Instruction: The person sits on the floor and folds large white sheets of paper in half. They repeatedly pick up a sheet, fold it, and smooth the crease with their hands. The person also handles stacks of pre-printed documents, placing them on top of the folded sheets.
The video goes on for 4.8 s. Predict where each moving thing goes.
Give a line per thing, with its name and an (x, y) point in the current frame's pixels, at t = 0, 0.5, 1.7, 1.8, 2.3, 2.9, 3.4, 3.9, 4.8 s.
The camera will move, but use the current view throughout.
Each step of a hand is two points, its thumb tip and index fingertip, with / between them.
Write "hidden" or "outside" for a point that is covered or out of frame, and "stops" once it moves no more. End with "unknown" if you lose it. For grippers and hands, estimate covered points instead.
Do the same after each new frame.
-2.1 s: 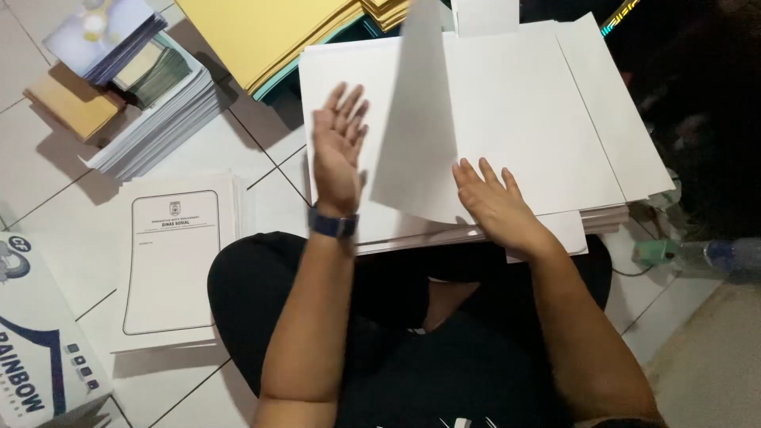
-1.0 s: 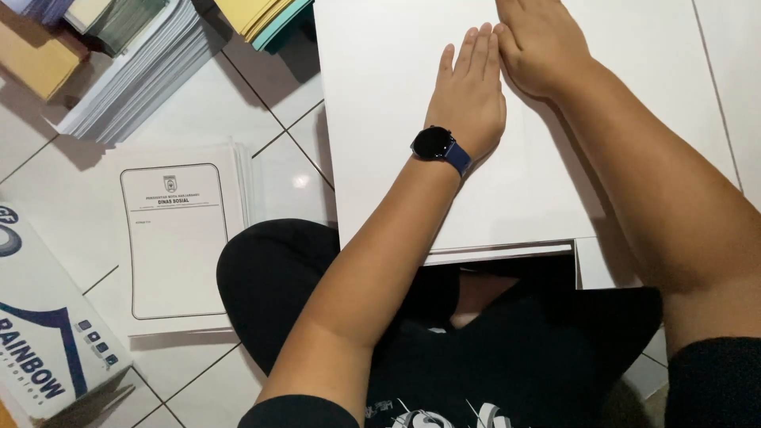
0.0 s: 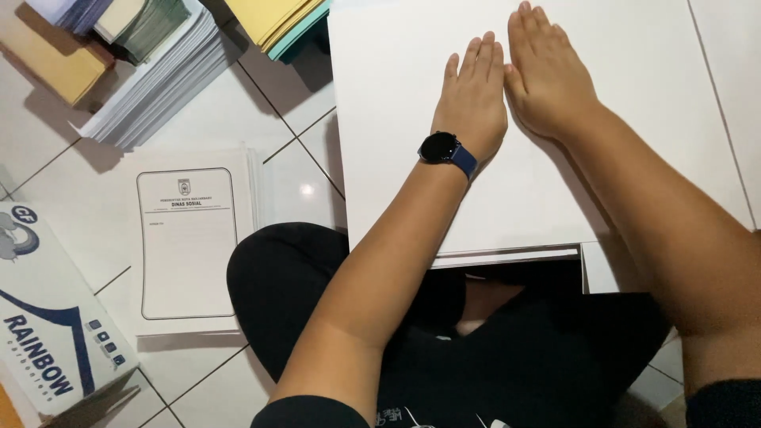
left hand: (490, 87)/(498, 45) (458, 245)/(503, 216) (441, 219)/(472, 195) (443, 216)/(471, 192) (449, 207)/(473, 191) (445, 198)/(476, 186) (434, 212)/(457, 196) (408, 237)/(434, 220) (400, 221)/(426, 204)
right hand: (508, 65)/(513, 15) outside (702, 201)/(720, 187) (700, 203)/(714, 192) (734, 207)/(718, 206) (441, 223)/(453, 206) (456, 302)/(471, 298) (439, 286)/(450, 266) (443, 303)/(454, 302)

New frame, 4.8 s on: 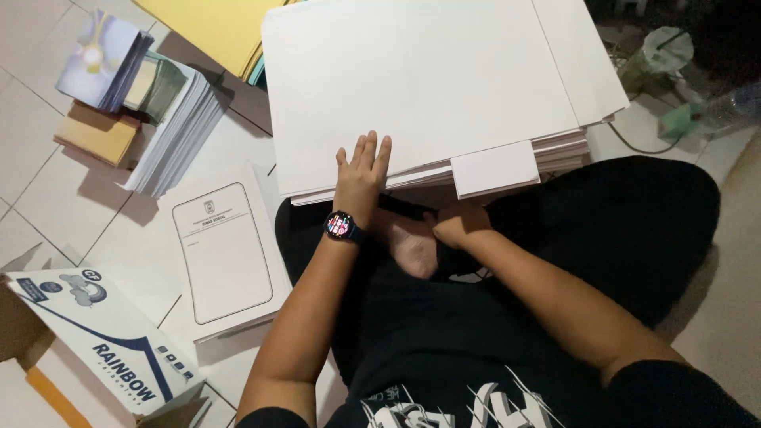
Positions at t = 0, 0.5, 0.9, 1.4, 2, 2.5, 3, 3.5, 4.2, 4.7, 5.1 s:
white printed paper folder: (422, 77) (422, 77) (424, 81) (421, 89) (425, 97) (436, 95) stops
left hand: (378, 162)/(390, 137) (423, 202)/(395, 141) (487, 43)/(465, 15) (476, 49)/(459, 12) (478, 53)/(459, 15) (483, 55)/(456, 14) (479, 48)/(454, 12) (478, 50)/(455, 14) (475, 48)/(449, 11) (460, 41)/(431, 11) (458, 37)/(431, 8)
right hand: (435, 220)/(446, 220) (574, 113)/(561, 104) (554, 93)/(578, 72) (609, 69)/(636, 5) (539, 108)/(569, 65) outside (541, 96)/(555, 57) (531, 25)/outside (539, 46)/(564, 9) (530, 57)/(562, 14) (478, 7)/outside

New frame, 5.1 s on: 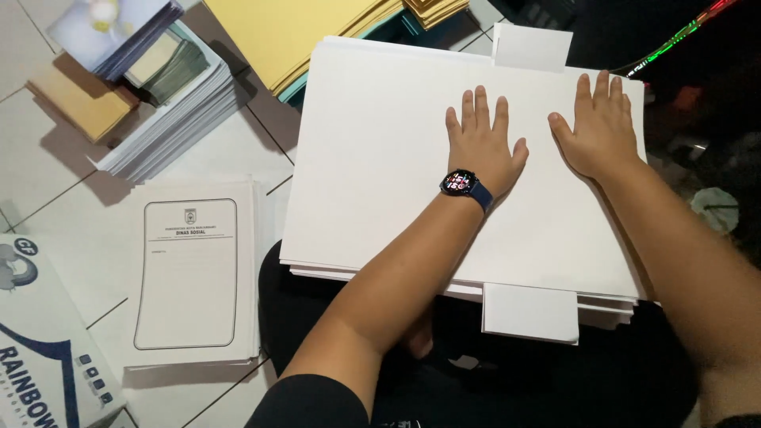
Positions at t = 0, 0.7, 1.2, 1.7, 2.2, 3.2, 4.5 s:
white printed paper folder: (188, 272) (188, 272) (188, 272) (188, 272) (188, 272) (187, 265) (587, 147)
left hand: (522, 140)/(503, 98) (458, 256)/(454, 211) (456, 257)/(453, 211) (456, 256)/(454, 213) (443, 261)/(429, 221) (166, 316)/(115, 320) (468, 157)/(472, 138)
right hand: (553, 115)/(586, 77) (508, 139)/(524, 92) (432, 109)/(447, 64) (458, 116)/(478, 74) (435, 195)/(449, 153) (233, 370)/(213, 347) (670, 221)/(673, 238)

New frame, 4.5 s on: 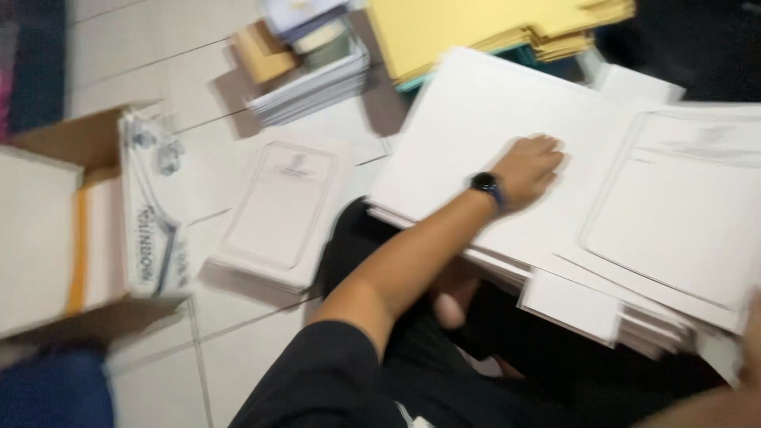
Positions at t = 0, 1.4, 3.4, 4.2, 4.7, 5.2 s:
white printed paper folder: (678, 208) (632, 205) (591, 180) (569, 184) (556, 192) (554, 188)
left hand: (559, 173)/(568, 157) (558, 207)/(561, 160) (547, 178)/(564, 156) (515, 137)/(518, 111) (570, 172)/(580, 149) (569, 172)/(579, 150)
right hand: (758, 295)/(758, 320) (713, 286)/(742, 264) (562, 233)/(571, 195) (491, 235)/(515, 208) (556, 241)/(587, 231) (684, 292)/(720, 284)

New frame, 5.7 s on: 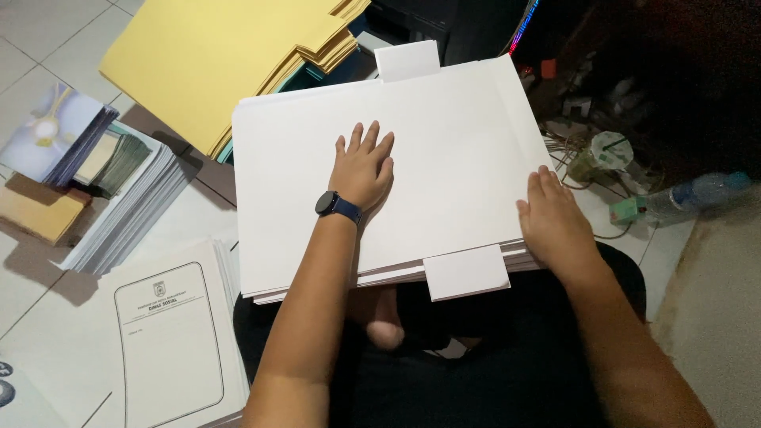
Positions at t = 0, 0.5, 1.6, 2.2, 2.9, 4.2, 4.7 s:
left hand: (391, 159)/(392, 136) (387, 163)/(397, 143) (382, 152)/(372, 126) (383, 151)/(373, 121) (373, 148)/(362, 122) (335, 156)/(336, 125) (336, 164)/(344, 133)
right hand: (523, 204)/(533, 178) (495, 150)/(505, 126) (491, 138)/(500, 109) (483, 140)/(489, 105) (477, 119)/(497, 89) (368, 244)/(363, 190) (351, 143)/(357, 113)

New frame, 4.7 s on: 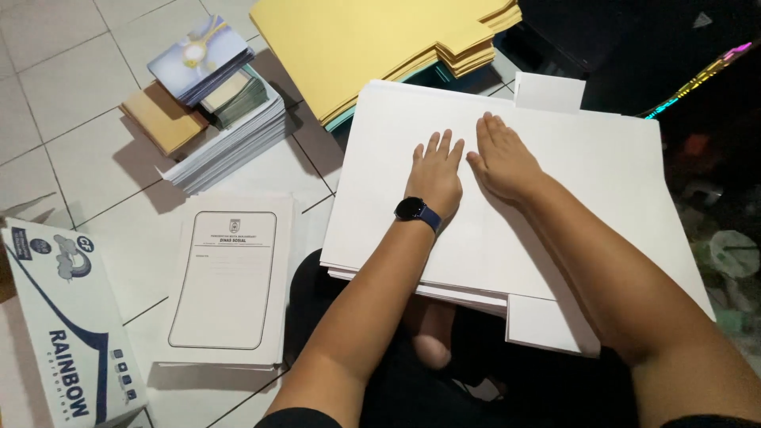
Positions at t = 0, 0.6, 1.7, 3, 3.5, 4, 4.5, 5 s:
white printed paper folder: (224, 278) (224, 278) (224, 278) (224, 278) (224, 278) (237, 274) (224, 266) (239, 227)
left hand: (444, 168)/(461, 140) (487, 172)/(462, 144) (518, 124)/(508, 93) (332, 232)/(336, 216) (237, 292)/(174, 285) (211, 285)/(171, 284) (177, 297)/(162, 292) (149, 320)/(159, 311)
right hand: (466, 152)/(478, 125) (579, 199)/(603, 178) (607, 235)/(645, 208) (353, 315)/(375, 261) (267, 381)/(260, 330) (270, 385)/(259, 331) (261, 384)/(259, 332) (393, 296)/(413, 233)

